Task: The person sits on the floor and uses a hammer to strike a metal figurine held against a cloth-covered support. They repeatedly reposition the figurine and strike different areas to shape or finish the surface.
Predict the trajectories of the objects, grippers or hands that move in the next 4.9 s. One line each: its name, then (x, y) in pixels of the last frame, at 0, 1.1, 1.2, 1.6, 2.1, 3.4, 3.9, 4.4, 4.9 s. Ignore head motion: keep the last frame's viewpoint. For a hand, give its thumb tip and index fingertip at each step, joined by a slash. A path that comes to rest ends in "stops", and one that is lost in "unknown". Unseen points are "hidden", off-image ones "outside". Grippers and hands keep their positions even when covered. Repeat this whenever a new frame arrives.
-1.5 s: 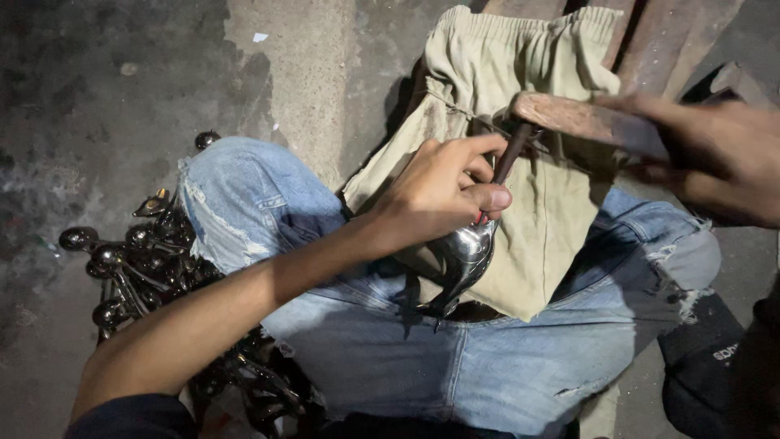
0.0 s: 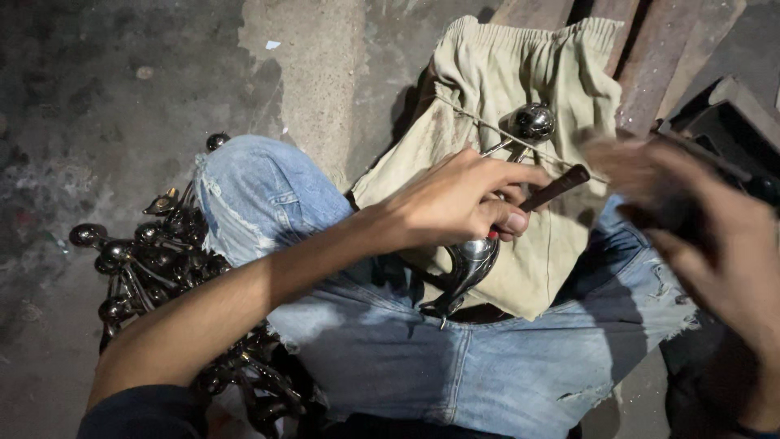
shiny metal deer figurine: (475, 254) (475, 254) (475, 254) (475, 254) (462, 244) (513, 262) (541, 253) (517, 245) (518, 224)
dark metal chisel: (548, 193) (412, 179) (412, 188) (415, 215) (468, 307) (612, 346) (634, 305) (638, 291) (552, 263)
wooden mallet stick: (652, 183) (704, 272) (673, 256) (608, 264) (579, 329) (579, 329) (579, 329) (579, 329) (564, 344)
left hand: (523, 216)/(549, 176) (428, 201)/(426, 174) (431, 213)/(428, 188) (443, 245)/(440, 234) (461, 313)/(481, 280) (446, 316)/(436, 300) (482, 319)/(472, 305) (452, 286)/(442, 280) (516, 261)/(551, 233)
right hand: (634, 221)/(653, 142) (635, 288)/(692, 299) (629, 283)/(688, 274) (630, 256)/(660, 243) (462, 297)/(498, 240) (559, 327)/(598, 272) (680, 314)/(612, 288) (603, 280)/(650, 280) (541, 275)/(580, 242)

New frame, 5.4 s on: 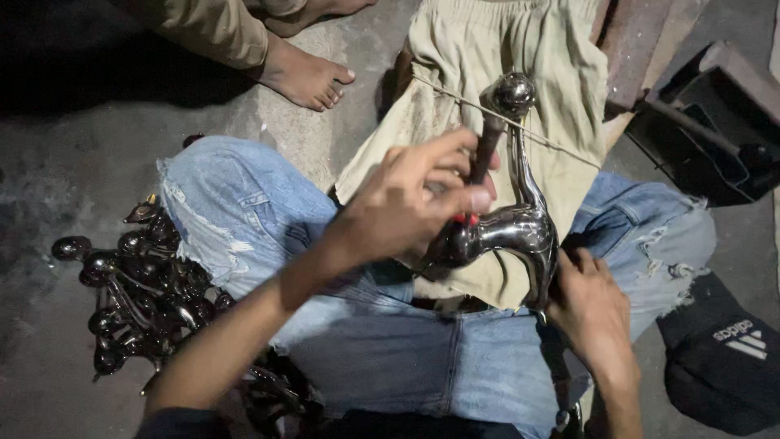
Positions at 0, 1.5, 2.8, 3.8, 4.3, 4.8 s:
shiny metal deer figurine: (506, 229) (484, 259) (475, 236) stops
dark metal chisel: (484, 156) (380, 179) (543, 161) (505, 138) (479, 136) (470, 139)
wooden mallet stick: (555, 335) (601, 315) (675, 141) (646, 51) (561, 81) (559, 59)
left hand: (487, 199)/(488, 159) (416, 192)/(401, 176) (513, 197)/(551, 171) (496, 170)/(501, 121) (478, 174)/(482, 124) (477, 169)/(477, 133)
right hand: (544, 295)/(560, 241) (521, 343)/(537, 321) (621, 189)/(670, 147) (616, 116)/(659, 39) (622, 117)/(583, 32) (605, 125)/(557, 33)

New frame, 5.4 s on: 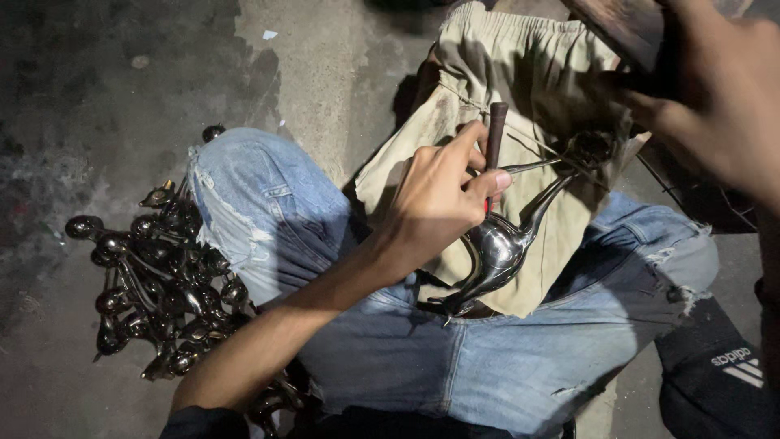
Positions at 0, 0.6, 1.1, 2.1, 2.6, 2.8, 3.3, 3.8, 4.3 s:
dark metal chisel: (494, 146) (509, 143) (519, 146) (543, 163) (562, 189) (564, 193) (512, 153) (538, 185) (546, 207)
wooden mallet stick: (628, 37) (629, 38) (605, 137) (693, 116) (684, 163) (684, 181) (720, 217) (752, 208) (616, 181)
left hand: (503, 175)/(492, 155) (513, 172)/(510, 131) (515, 180)/(526, 144) (517, 195)/(540, 151) (508, 191)/(551, 176) (513, 199)/(556, 184) (498, 179)/(520, 154) (491, 198)/(534, 170) (500, 212)/(540, 190)
right hand: (615, 90)/outside (634, 94)/outside (637, 186)/(594, 105) (662, 173)/(676, 106) (675, 219)/(691, 149) (663, 227)/(658, 176) (642, 257)/(689, 227) (694, 245)/(708, 235) (650, 233)/(693, 153)

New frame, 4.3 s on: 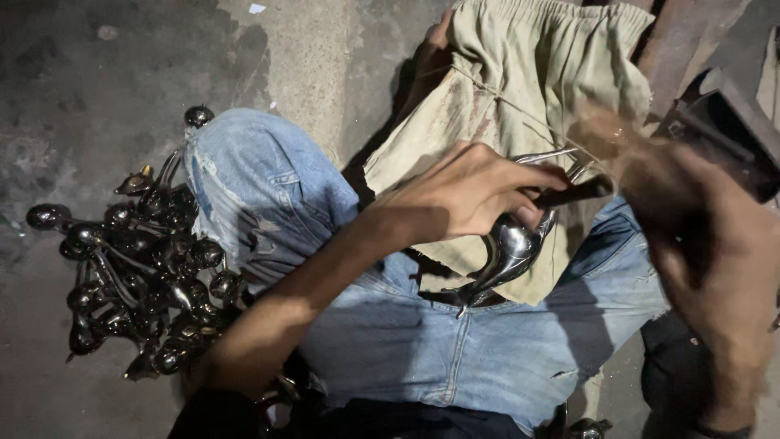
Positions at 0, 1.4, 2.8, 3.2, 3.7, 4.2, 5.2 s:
dark metal chisel: (567, 196) (493, 173) (523, 166) (544, 181) (543, 193) (540, 249) (563, 168)
wooden mallet stick: (640, 171) (612, 69) (630, 101) (636, 159) (652, 190) (719, 276) (684, 202)
left hand: (519, 201)/(560, 179) (495, 192)/(497, 184) (511, 192)/(515, 163) (517, 204)/(530, 169) (511, 203)/(535, 188) (501, 234)/(532, 231) (519, 183)/(566, 147)
right hand: (671, 222)/(723, 144) (659, 162)/(647, 83) (680, 151)/(663, 110) (695, 222)/(700, 146) (699, 250)/(728, 182) (680, 288)/(740, 242) (651, 249)/(695, 218)

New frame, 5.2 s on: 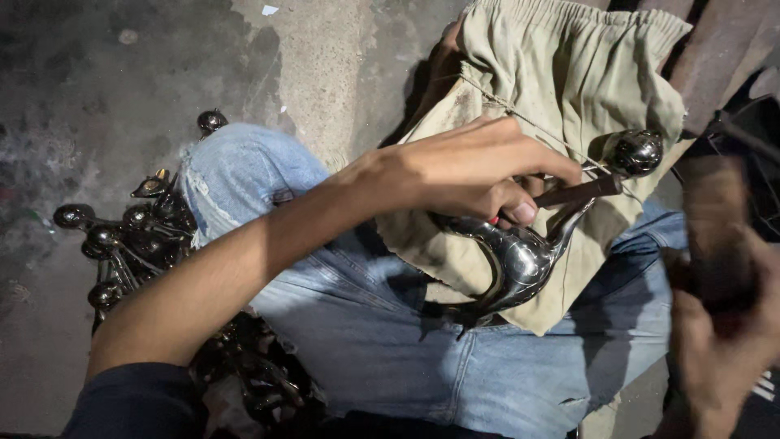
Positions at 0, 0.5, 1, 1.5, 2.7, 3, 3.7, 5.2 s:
shiny metal deer figurine: (518, 250) (518, 250) (518, 250) (518, 250) (518, 250) (518, 250) (541, 263) (548, 291)
dark metal chisel: (573, 194) (561, 186) (500, 178) (480, 193) (422, 132) (447, 179) (458, 249) (611, 289)
wooden mallet stick: (717, 232) (721, 179) (603, 143) (555, 153) (552, 347) (450, 324) (639, 327) (664, 339)
left hand: (524, 208)/(578, 171) (506, 203)/(546, 172) (487, 200)/(491, 187) (485, 198)/(480, 191) (410, 163)/(421, 120) (417, 192)/(458, 149) (446, 259)/(474, 243) (558, 293)/(595, 293)
right hand: (674, 281)/(728, 251) (689, 247)/(714, 211) (689, 206)/(696, 152) (674, 193)/(667, 130) (523, 363)/(555, 331) (457, 347)/(477, 321) (567, 354)/(577, 356) (615, 362)/(679, 330)

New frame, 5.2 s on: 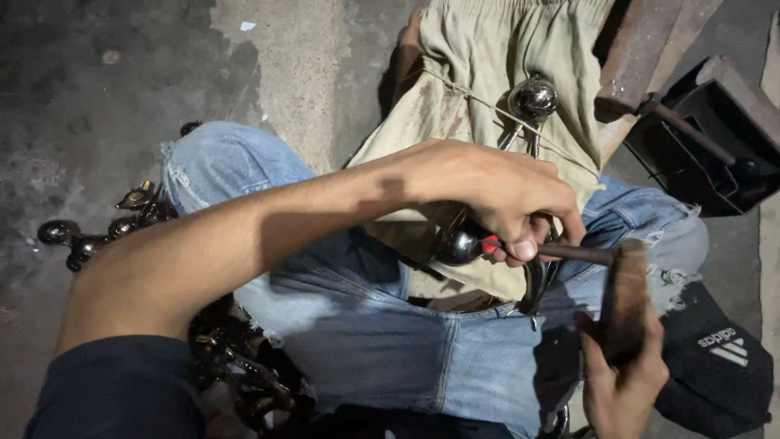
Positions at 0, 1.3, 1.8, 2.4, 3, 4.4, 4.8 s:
dark metal chisel: (567, 252) (557, 231) (539, 194) (523, 187) (498, 180) (430, 169) (453, 249)
wooden mallet stick: (625, 302) (679, 242) (743, 165) (725, 79) (585, 139) (649, 217) (569, 300)
left hand: (520, 259)/(555, 259) (513, 237)/(566, 218) (504, 216)/(533, 171) (490, 216)/(523, 181) (483, 211)/(490, 177) (449, 197)/(448, 177) (472, 257)/(498, 241)
right hand: (585, 329)/(638, 293) (629, 280)/(681, 228) (682, 231)/(682, 219) (641, 157)/(687, 113) (630, 199)/(603, 114) (614, 255)/(667, 229) (559, 284)/(585, 259)

